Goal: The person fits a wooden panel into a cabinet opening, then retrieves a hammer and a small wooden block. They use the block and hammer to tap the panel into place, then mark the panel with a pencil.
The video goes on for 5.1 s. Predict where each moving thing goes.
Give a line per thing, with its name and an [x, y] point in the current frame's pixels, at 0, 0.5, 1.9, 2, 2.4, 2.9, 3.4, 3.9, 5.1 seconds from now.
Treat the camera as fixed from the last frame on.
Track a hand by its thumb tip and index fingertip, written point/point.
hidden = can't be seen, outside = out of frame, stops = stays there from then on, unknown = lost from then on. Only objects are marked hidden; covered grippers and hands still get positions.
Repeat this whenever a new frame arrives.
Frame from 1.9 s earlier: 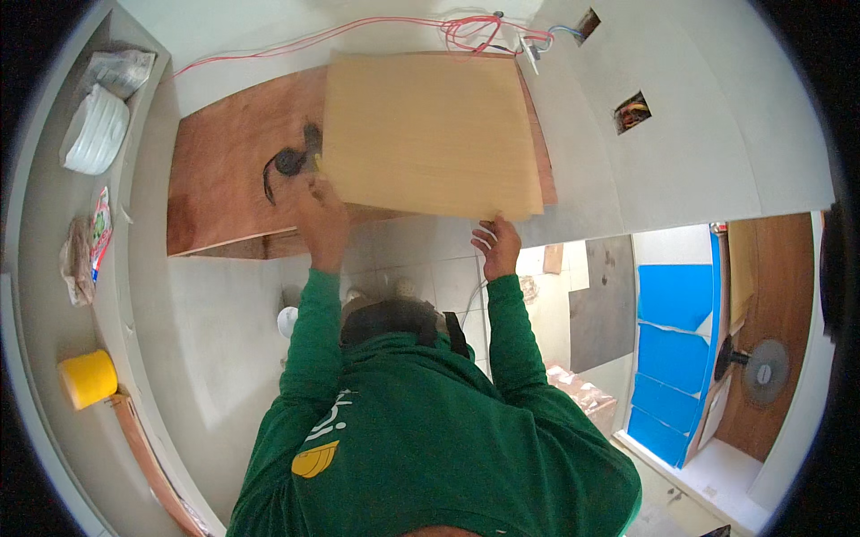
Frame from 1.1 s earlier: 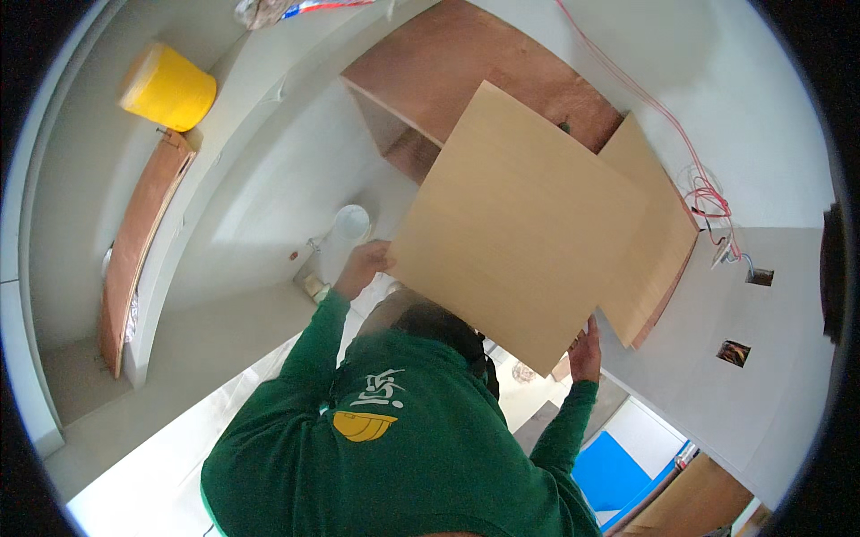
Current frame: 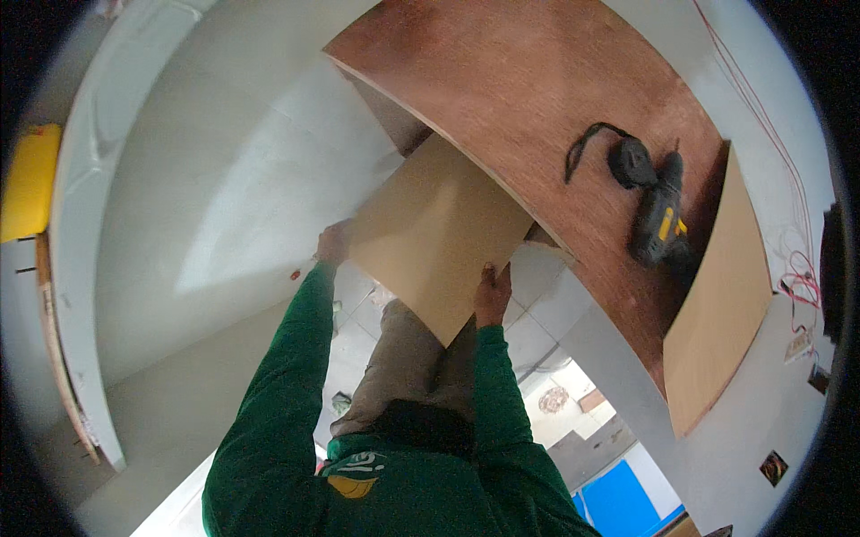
light wood laminate panel: [437, 231] [480, 169] [481, 157] [483, 157] [489, 160] [484, 157] [500, 164] [480, 154] [478, 158]
left hand: [348, 233]/[352, 219] [396, 164]/[395, 159] [462, 145]/[460, 128] [471, 125]/[469, 109] [495, 109]/[487, 90] [500, 102]/[486, 80] [502, 99]/[493, 81] [468, 134]/[454, 113] [465, 135]/[449, 115]
right hand: [487, 263]/[499, 256] [499, 213]/[515, 203] [488, 229]/[482, 228] [489, 230]/[483, 228] [493, 239]/[481, 240] [469, 201]/[484, 188] [468, 171]/[487, 157] [473, 159]/[491, 146] [491, 95]/[481, 81]

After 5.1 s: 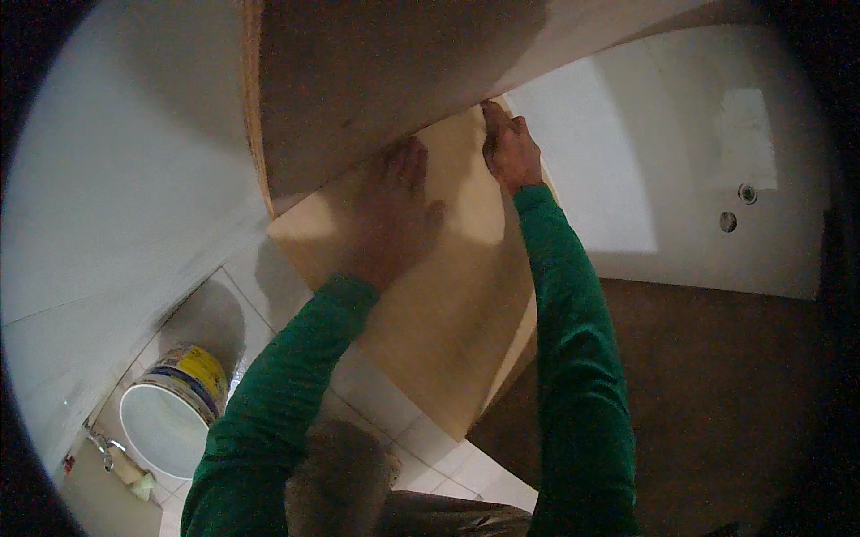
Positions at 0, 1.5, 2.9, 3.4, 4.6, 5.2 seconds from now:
light wood laminate panel: [437, 255] [437, 266] [433, 260] [445, 265] [487, 282] [479, 272]
left hand: [440, 205]/[422, 148] [431, 235]/[411, 175] [393, 256]/[370, 201] [436, 213]/[418, 161] [419, 197]/[406, 142] [411, 202]/[404, 152]
right hand: [491, 136]/[486, 104] [494, 142]/[495, 114] [475, 158]/[472, 124] [472, 149]/[477, 123] [453, 421]/[442, 415] [445, 398]/[441, 388]

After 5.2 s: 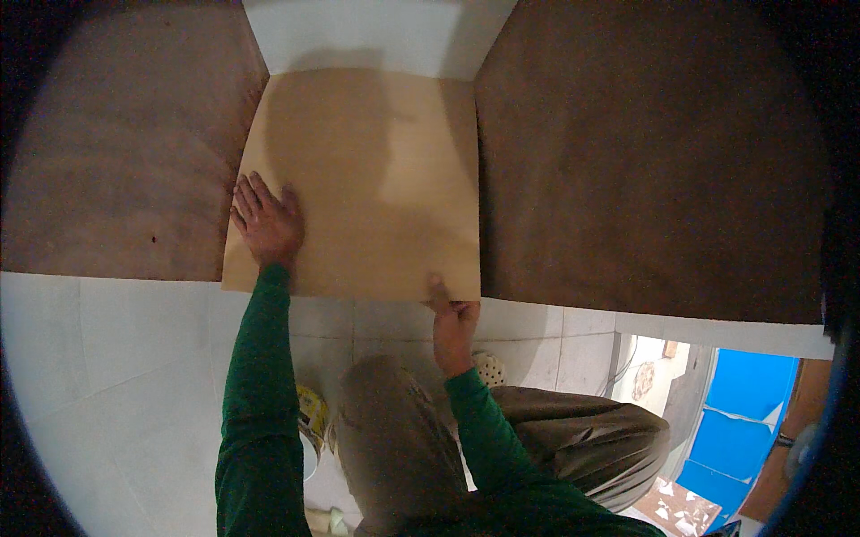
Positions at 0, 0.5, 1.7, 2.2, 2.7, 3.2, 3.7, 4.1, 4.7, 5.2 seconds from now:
light wood laminate panel: [363, 175] [360, 181] [361, 189] [360, 199] [360, 187] [367, 204] [366, 201] [361, 189] [380, 201] [457, 255]
left hand: [287, 188]/[252, 173] [294, 192]/[255, 177] [374, 105]/[364, 78] [389, 92]/[378, 71] [367, 273]/[365, 265] [300, 289]/[304, 285] [300, 290]/[305, 285] [295, 289]/[300, 281] [288, 325]/[283, 306] [217, 305]/[216, 260]
right hand: [433, 280]/[431, 274] [438, 277]/[451, 263] [444, 284]/[451, 280] [453, 286]/[454, 283] [459, 263]/[452, 252] [451, 264]/[457, 254] [446, 260]/[459, 248] [445, 244]/[452, 227] [509, 387]/[501, 358] [625, 425]/[624, 390]

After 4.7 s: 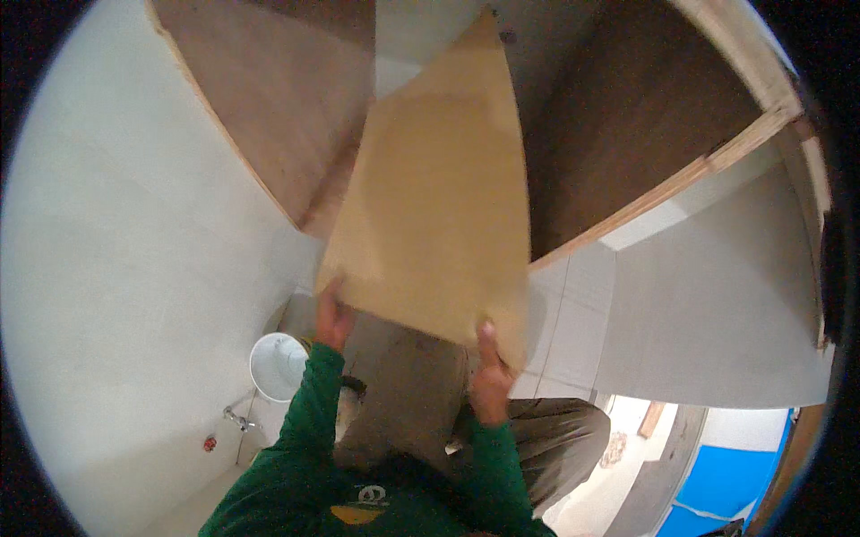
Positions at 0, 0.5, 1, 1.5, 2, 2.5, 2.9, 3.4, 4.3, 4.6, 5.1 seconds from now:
light wood laminate panel: [433, 208] [464, 227] [421, 226] [409, 244] [406, 278] [448, 289] [470, 284] [487, 272] [475, 281] [465, 266] [445, 195]
left hand: [337, 279]/[338, 268] [316, 222]/[323, 202] [245, 236]/[246, 211] [232, 231]/[234, 205] [251, 194]/[258, 161] [289, 129]/[305, 97] [311, 124]/[328, 87] [348, 125]/[374, 72] [361, 372]/[353, 347] [362, 314]/[372, 305] [349, 195]/[350, 184]
right hand: [478, 332]/[480, 321] [566, 404]/[573, 386] [545, 366]/[557, 356] [527, 362]/[570, 355] [595, 261]/[604, 222] [660, 271]/[668, 247] [675, 279]/[677, 272] [693, 287]/[690, 280] [536, 435]/[534, 410] [470, 397]/[508, 376] [489, 277]/[487, 264]

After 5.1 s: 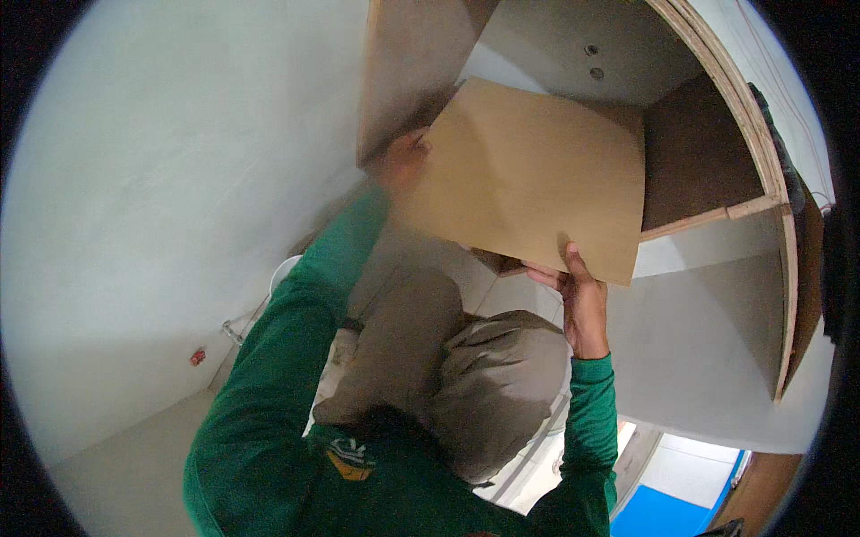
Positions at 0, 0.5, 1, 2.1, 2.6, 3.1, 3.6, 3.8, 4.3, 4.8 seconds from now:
light wood laminate panel: [531, 175] [486, 164] [477, 173] [481, 183] [478, 183] [470, 182] [471, 176] [473, 183] [458, 164] [462, 175]
left hand: [428, 146]/[429, 137] [436, 159]/[436, 142] [441, 139]/[438, 121] [467, 109]/[464, 94] [472, 105]/[470, 88] [486, 127]/[485, 119] [483, 116]/[470, 96] [483, 116]/[467, 96] [449, 141]/[429, 122] [447, 142]/[431, 120]
right hand: [575, 242]/[560, 237] [500, 217]/[488, 214] [486, 241]/[474, 241] [462, 292]/[456, 295] [461, 302]/[454, 305] [462, 305]/[455, 307] [470, 302]/[463, 306] [479, 300]/[472, 303] [486, 230]/[480, 229] [443, 118]/[442, 103]

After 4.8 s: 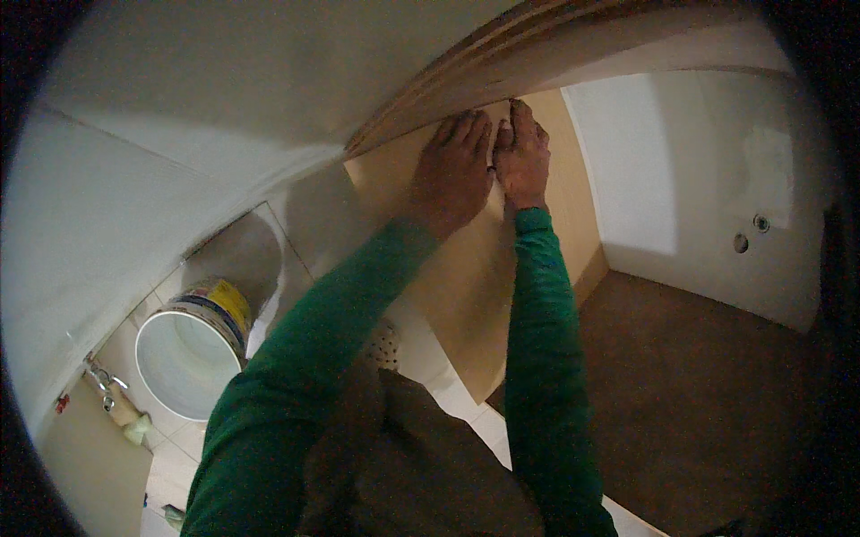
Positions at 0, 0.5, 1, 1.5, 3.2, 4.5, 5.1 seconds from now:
light wood laminate panel: [484, 228] [484, 234] [477, 232] [473, 238] [507, 225] stops
left hand: [492, 169]/[488, 122] [437, 226]/[412, 157] [442, 222]/[415, 154] [369, 187]/[344, 175] [418, 199]/[419, 168] [476, 186]/[498, 155] [482, 180]/[502, 148]
right hand: [503, 123]/[514, 100] [510, 129]/[511, 105] [471, 149]/[460, 115] [474, 159]/[449, 119] [427, 165]/[428, 131] [566, 216]/[583, 223] [546, 233]/[570, 246]

